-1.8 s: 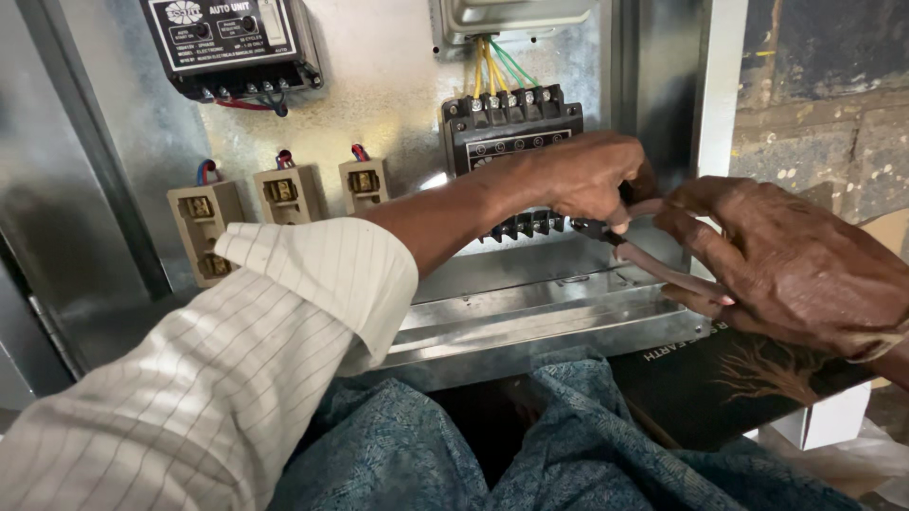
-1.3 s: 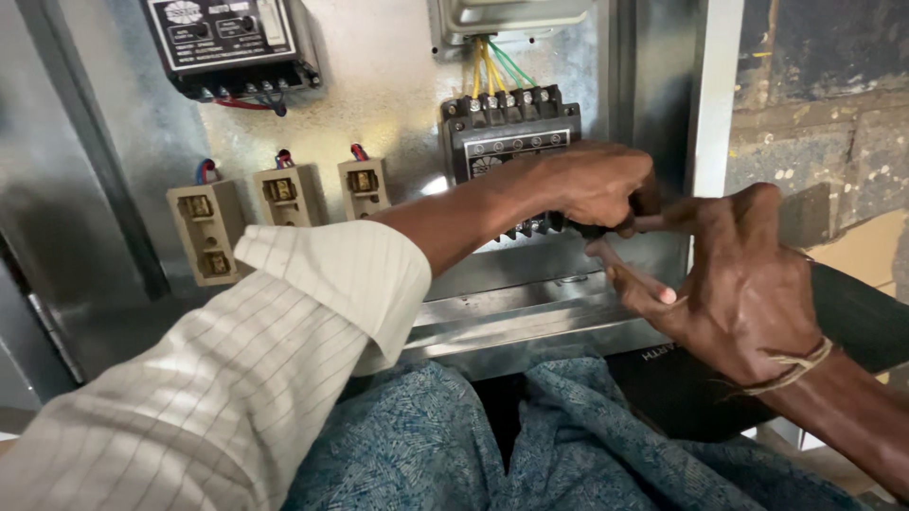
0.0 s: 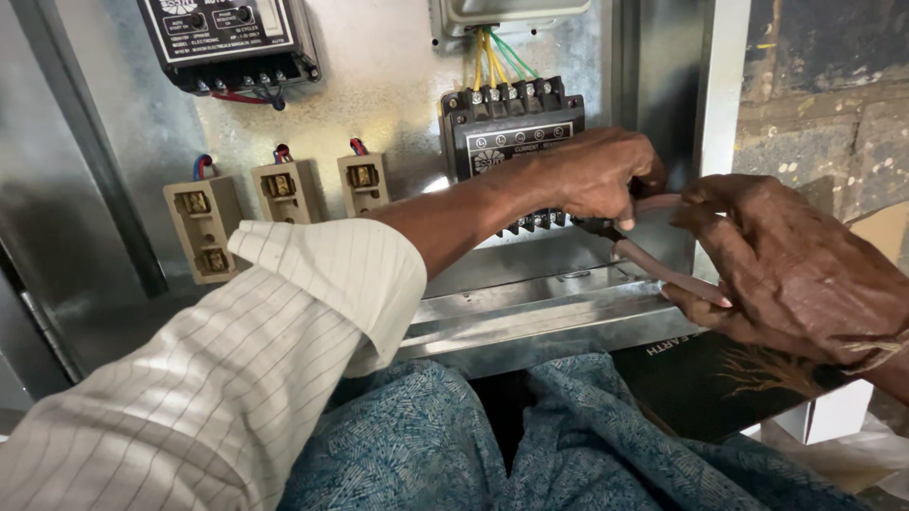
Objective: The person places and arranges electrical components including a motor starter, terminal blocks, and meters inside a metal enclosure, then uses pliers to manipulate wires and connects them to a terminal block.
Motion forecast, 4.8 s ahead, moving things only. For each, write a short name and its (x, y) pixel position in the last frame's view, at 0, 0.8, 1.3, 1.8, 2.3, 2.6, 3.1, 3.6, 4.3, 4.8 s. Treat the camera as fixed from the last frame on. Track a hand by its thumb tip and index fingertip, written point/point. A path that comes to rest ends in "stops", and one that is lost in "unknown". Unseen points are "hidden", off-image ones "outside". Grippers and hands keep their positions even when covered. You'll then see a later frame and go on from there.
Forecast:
left hand: (631, 229)/(649, 195) (626, 217)/(659, 212) (636, 230)/(656, 179) (622, 215)/(658, 208) (632, 226)/(660, 197) (622, 215)/(644, 220) (624, 215)/(655, 191) (624, 238)/(657, 210) (637, 214)/(638, 207) (629, 234)/(653, 199)
right hand: (707, 290)/(686, 205) (622, 267)/(690, 191) (682, 303)/(689, 208) (721, 294)/(675, 238) (685, 301)/(680, 221) (649, 290)/(648, 219) (660, 295)/(695, 208) (703, 296)/(689, 227) (719, 275)/(665, 238) (715, 278)/(665, 233)

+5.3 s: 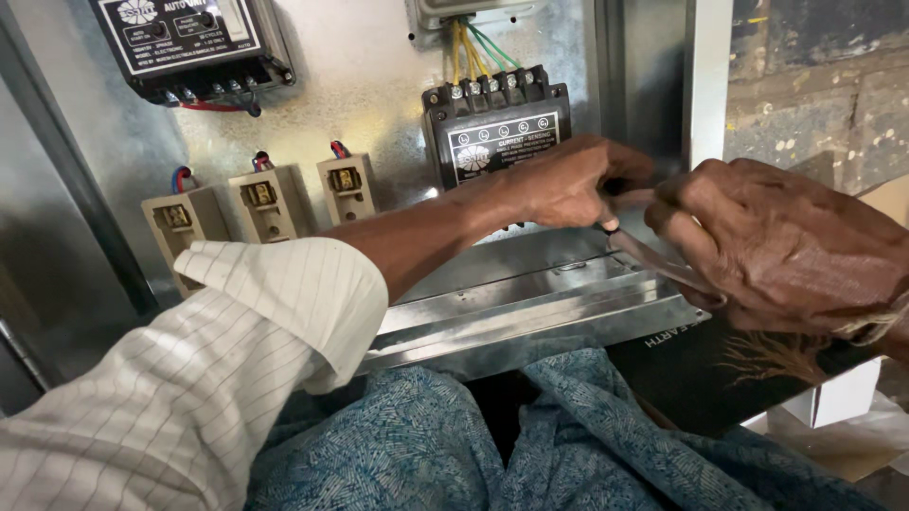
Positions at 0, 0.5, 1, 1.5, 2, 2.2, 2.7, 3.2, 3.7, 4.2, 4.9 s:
pliers with pinkish-brown handles: (622, 233) (601, 231) (605, 234) (627, 231) (631, 227) (631, 227) (630, 225) (619, 226) (625, 222) (636, 224) (632, 234)
left hand: (616, 217)/(616, 205) (607, 206)/(655, 205) (622, 206)/(647, 199) (617, 219)/(629, 199) (622, 216)/(628, 200) (624, 217)/(632, 199) (619, 209)/(626, 192) (618, 191)/(670, 178) (636, 193)/(662, 180) (633, 209)/(625, 177) (613, 212)/(655, 194)
right hand: (710, 258)/(679, 216) (628, 279)/(657, 190) (639, 291)/(695, 198) (689, 284)/(684, 190) (710, 264)/(672, 187) (716, 268)/(681, 190) (695, 278)/(677, 181) (648, 269)/(695, 164) (676, 275)/(710, 170) (697, 269)/(719, 164) (716, 250)/(633, 218)

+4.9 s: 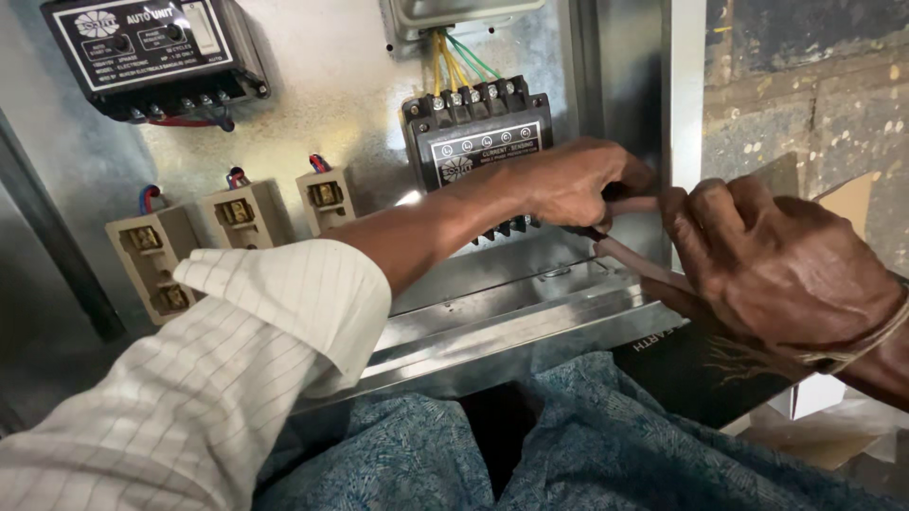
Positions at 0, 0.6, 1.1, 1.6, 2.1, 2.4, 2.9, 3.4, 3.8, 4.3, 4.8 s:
left hand: (591, 217)/(631, 199) (608, 211)/(635, 201) (606, 220)/(648, 200) (596, 217)/(611, 211) (613, 221)/(633, 216) (613, 218)/(626, 221) (611, 224)/(618, 211) (602, 228)/(611, 214) (608, 225)/(643, 210) (616, 211)/(634, 214) (631, 209)/(653, 204)
right hand: (691, 252)/(611, 223) (635, 289)/(725, 246) (682, 274)/(681, 185) (660, 273)/(684, 186) (639, 287)/(692, 187) (632, 278)/(722, 223) (662, 286)/(681, 175) (671, 287)/(674, 186) (668, 277)/(686, 176) (623, 277)/(715, 195) (649, 275)/(727, 206)

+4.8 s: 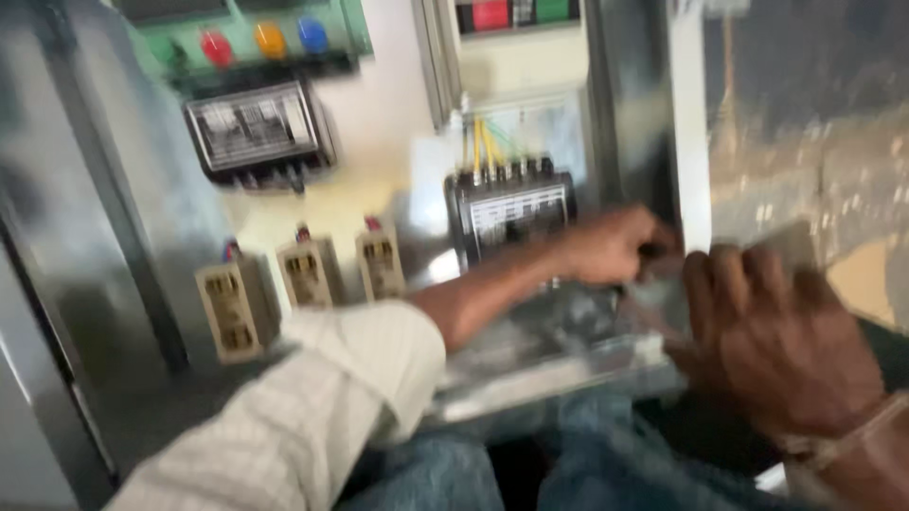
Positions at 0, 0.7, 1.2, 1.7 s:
pliers with pinkish-brown handles: (636, 295) (755, 161) outside outside
left hand: (649, 274)/(669, 269) (749, 157)/(764, 154) outside outside
right hand: (668, 335)/(734, 273) (771, 221)/outside outside outside

